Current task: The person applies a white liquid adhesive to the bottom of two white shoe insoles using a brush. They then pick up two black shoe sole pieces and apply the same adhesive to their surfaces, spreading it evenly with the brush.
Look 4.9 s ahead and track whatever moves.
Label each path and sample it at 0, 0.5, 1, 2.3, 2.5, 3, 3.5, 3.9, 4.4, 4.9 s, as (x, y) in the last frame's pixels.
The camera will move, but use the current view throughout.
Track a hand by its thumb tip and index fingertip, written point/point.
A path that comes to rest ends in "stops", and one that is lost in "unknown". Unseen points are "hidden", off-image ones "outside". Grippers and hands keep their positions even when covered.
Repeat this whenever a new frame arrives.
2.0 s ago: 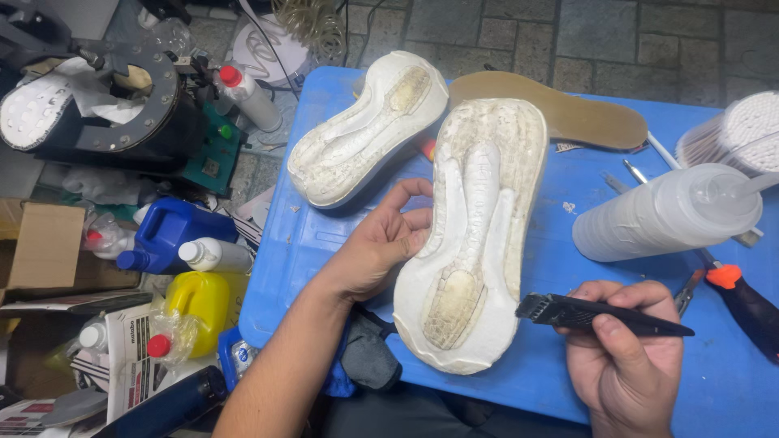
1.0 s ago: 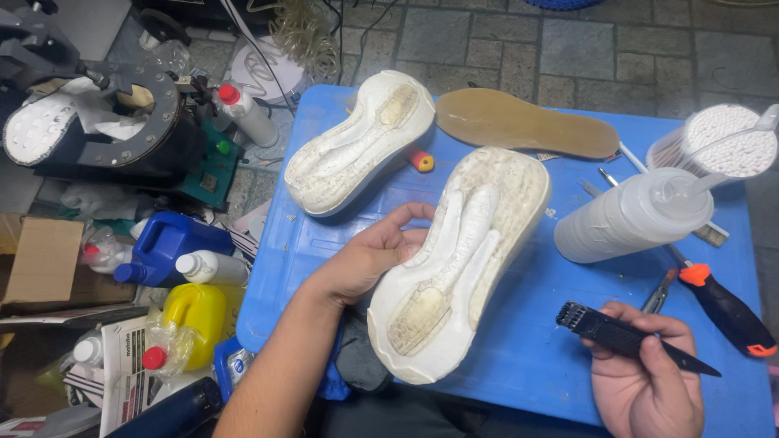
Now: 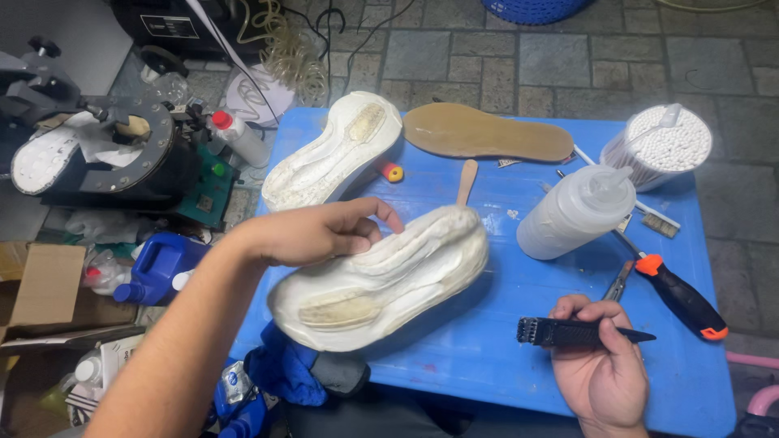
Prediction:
white shoe with bare sole: (383, 280) (378, 223) (423, 153) (434, 176) stops
small black brush: (581, 333) (585, 330) (586, 328) (716, 322) (667, 308) (618, 302) (606, 301) (602, 306) stops
translucent glue squeeze bottle: (576, 213) (576, 213) (576, 213) (507, 324) (479, 328) (449, 323) (443, 324) (444, 322) (441, 312) (446, 314)
left hand: (368, 256)/(405, 236) (414, 196)/(429, 186) (464, 198)/(485, 166) (510, 367)/(509, 277) (472, 374)/(477, 285) (445, 360)/(452, 283) (440, 358)/(446, 284) (433, 334)/(454, 275) (430, 320)/(444, 263) (432, 322)/(448, 266)
right hand: (610, 324)/(587, 322) (617, 318)/(595, 312) (618, 316)/(597, 312) (769, 317)/(730, 320) (712, 294)/(679, 300) (652, 286)/(634, 281) (635, 285)/(617, 282) (629, 287)/(612, 286) stops

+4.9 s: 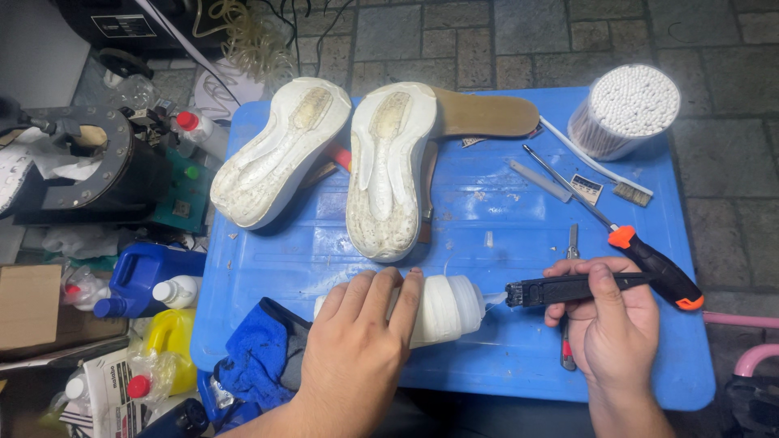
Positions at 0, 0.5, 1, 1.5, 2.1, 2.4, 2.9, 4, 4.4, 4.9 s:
white shoe with bare sole: (281, 153) (281, 153) (281, 153) (281, 153) (295, 140) (280, 184) (405, 331) (409, 342) stops
small black brush: (578, 288) (602, 279) (620, 269) (619, 266) (606, 268) (601, 282) (614, 362) (555, 327) (564, 324) (567, 316)
translucent glue squeeze bottle: (416, 313) (430, 311) (511, 175) (522, 167) stops
left hand: (399, 324)/(410, 265) (422, 342)/(422, 268) (537, 216)/(498, 145) (539, 233)/(477, 143) (306, 195)/(233, 105) (297, 229)/(224, 145) (409, 413)/(341, 282) (407, 417)/(362, 282) (405, 415)/(361, 282) (403, 411)/(359, 283)
right hand: (602, 267)/(585, 269) (645, 264)/(618, 263) (670, 266)/(634, 271) (663, 266)/(633, 268) (656, 266)/(624, 269) (648, 286)/(617, 288) (630, 390)/(629, 369) (565, 330)/(574, 303) (575, 324)/(586, 302) (578, 320)/(589, 298)

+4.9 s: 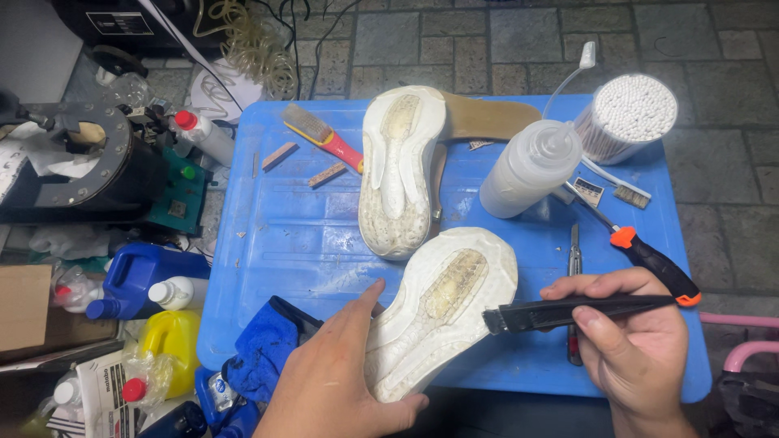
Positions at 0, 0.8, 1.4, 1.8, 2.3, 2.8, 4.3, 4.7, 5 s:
white shoe with bare sole: (416, 333) (414, 331) (412, 335) (411, 323) (417, 321) (421, 317) (424, 304) (419, 306) (415, 314)
small black brush: (575, 313) (588, 287) (596, 285) (600, 289) (555, 312) (587, 322) (645, 310) (645, 296) (624, 287)
left hand: (415, 405)/(370, 279) (408, 404)/(369, 274) (404, 406)/(370, 275) (388, 378)/(397, 274) (397, 349)/(406, 294) (403, 347)/(414, 296) (386, 332)/(405, 290) (388, 360)/(389, 284) (391, 376)/(383, 272)
right hand: (585, 316)/(595, 295) (602, 286)/(609, 273) (608, 283)/(616, 271) (617, 291)/(623, 277) (561, 315)/(572, 298) (582, 317)/(610, 306) (651, 305)/(670, 303) (660, 294)/(679, 288) (643, 290)/(654, 283)

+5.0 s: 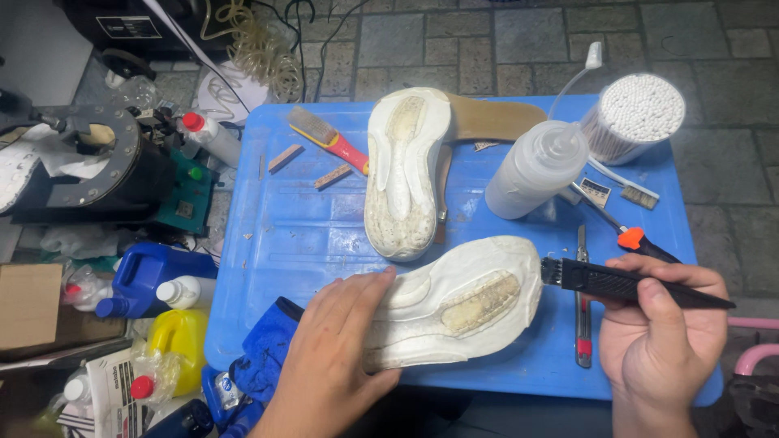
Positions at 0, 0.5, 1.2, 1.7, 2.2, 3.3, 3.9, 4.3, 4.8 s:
white shoe with bare sole: (420, 314) (430, 325) (430, 316) (310, 337) (283, 172) (305, 176) stops
small black brush: (629, 287) (606, 285) (596, 289) (610, 285) (605, 277) (571, 297) (531, 313) (510, 319) (522, 319)
blue and grey cloth: (268, 349) (268, 349) (268, 349) (268, 349) (268, 349) (294, 348) (401, 351) (445, 321) (453, 295)
left hand: (396, 376)/(387, 272) (421, 379)/(422, 276) (389, 383)/(378, 268) (237, 413)/(204, 280) (308, 230)/(201, 192) (290, 341)/(274, 337) (384, 305)/(400, 309) (417, 308)/(416, 285) (453, 331)/(458, 303)
right hand: (649, 290)/(660, 284) (625, 282)/(628, 276) (616, 284)/(619, 280) (630, 282)/(631, 278) (638, 275)/(628, 275) (598, 297)/(588, 282) (555, 323)/(546, 307) (524, 329)/(517, 305) (534, 325)/(523, 308)

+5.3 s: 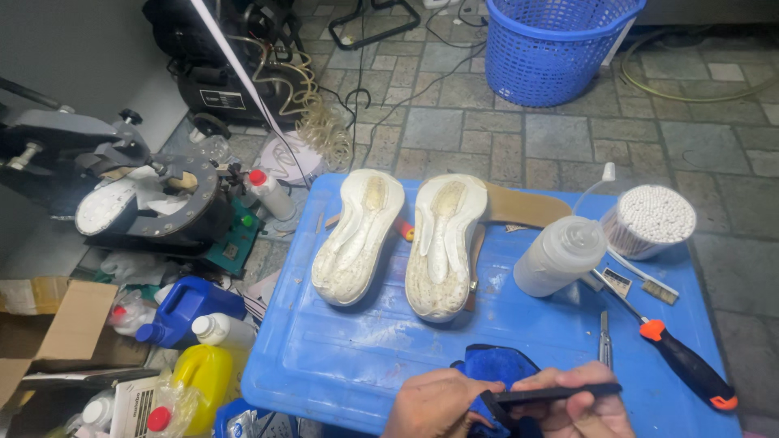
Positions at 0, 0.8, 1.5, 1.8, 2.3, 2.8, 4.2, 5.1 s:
small black brush: (554, 394) (632, 396) (572, 412) (557, 412) (679, 422) (633, 399) (464, 379) (586, 364)
blue and grey cloth: (499, 380) (444, 370) (485, 375) (495, 380) (422, 397) (339, 360) hidden hidden
left hand: (494, 416)/(494, 388) (430, 377)/(434, 363) (484, 404)/(483, 384) (505, 426)/(494, 405) outside/(393, 417) (305, 366)/(305, 340) (452, 388)/(445, 367) (542, 384)/(541, 359)
right hand: (588, 398)/(565, 379) (681, 404)/(657, 380) (593, 425)/(581, 405) (582, 421)/(568, 404) (741, 416)/(718, 405) (669, 391)/(657, 386) outside outside

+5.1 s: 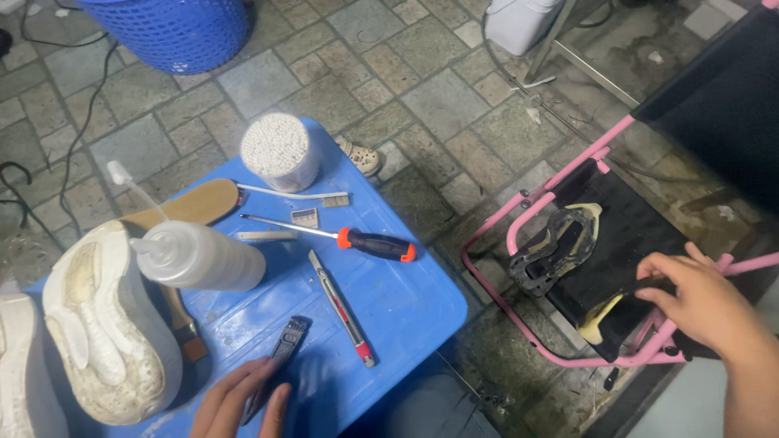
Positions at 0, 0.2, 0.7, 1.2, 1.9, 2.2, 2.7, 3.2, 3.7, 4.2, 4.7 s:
small black brush: (278, 363) (243, 392) stops
black horseshoe-shaped sole piece: (633, 310) (570, 316) (347, 351) (284, 387) (266, 415) outside outside outside outside (260, 417) (274, 414)
left hand: (287, 388)/(270, 370) (329, 420)/(318, 386) (297, 431)/(302, 394) outside/(223, 419) outside/(150, 416) outside/(212, 386) outside/(250, 407) outside/(255, 411) outside/(183, 394) outside/(179, 402) (213, 429)/(213, 402)
right hand: (647, 298)/(647, 280) (577, 334)/(566, 318) (391, 380)/(379, 360) (331, 394)/(325, 381) (317, 431)/(300, 401) outside/(311, 423) outside outside outside/(253, 414) (297, 374)/(281, 368) (304, 366)/(293, 372)

